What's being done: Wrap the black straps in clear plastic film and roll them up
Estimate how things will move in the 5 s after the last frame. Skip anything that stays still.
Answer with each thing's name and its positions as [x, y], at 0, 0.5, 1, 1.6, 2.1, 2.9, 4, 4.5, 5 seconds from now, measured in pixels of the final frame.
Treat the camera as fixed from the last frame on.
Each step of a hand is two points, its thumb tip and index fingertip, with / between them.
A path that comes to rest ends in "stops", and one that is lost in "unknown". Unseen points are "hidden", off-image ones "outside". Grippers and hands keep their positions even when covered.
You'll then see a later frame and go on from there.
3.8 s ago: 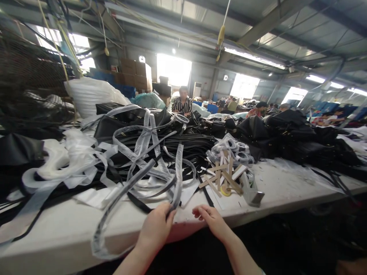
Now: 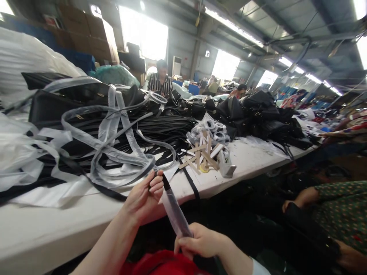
black strap in clear plastic sleeve: [180, 223] [201, 199] [207, 197] [194, 213] [174, 191] [175, 196] [179, 194] [167, 218] [175, 229]
left hand: [157, 173]/[162, 173] [196, 208]/[197, 230] [187, 209]/[187, 217] [189, 218]/[183, 218] [161, 180]/[173, 188] [165, 185]/[171, 202] [175, 197]/[171, 216] [162, 196]/[169, 215] [174, 206]/[177, 205]
right hand: [179, 243]/[175, 256] [200, 200]/[197, 191] [211, 206]/[208, 212] [206, 231]/[202, 234] [193, 223]/[190, 221] [204, 218]/[200, 210] [212, 175]/[195, 192] [177, 210]/[168, 214] [177, 224]/[179, 225]

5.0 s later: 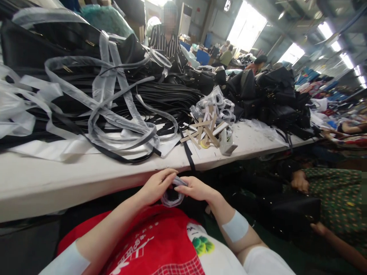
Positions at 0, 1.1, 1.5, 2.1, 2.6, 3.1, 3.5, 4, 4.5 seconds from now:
black strap in clear plastic sleeve: [173, 192] [161, 211] [159, 214] [160, 212] [165, 206] [162, 209] stops
small white paper strip: hidden hidden hidden hidden [193, 150] [194, 149] [208, 143] [170, 205] [166, 197]
left hand: [173, 173]/[176, 173] [165, 193]/[161, 204] [166, 193]/[164, 203] [166, 192]/[168, 199] [168, 189]/[169, 197] [166, 189]/[168, 197] [165, 189]/[167, 197] [165, 189]/[168, 197] [166, 193]/[166, 200]
right hand: [175, 188]/[177, 189] [193, 143]/[194, 140] [199, 139]/[196, 140] [199, 153]/[198, 151] [198, 155]/[197, 155] [199, 153]/[199, 156] [207, 146]/[205, 146] [173, 205]/[182, 204] [169, 196]/[172, 196]

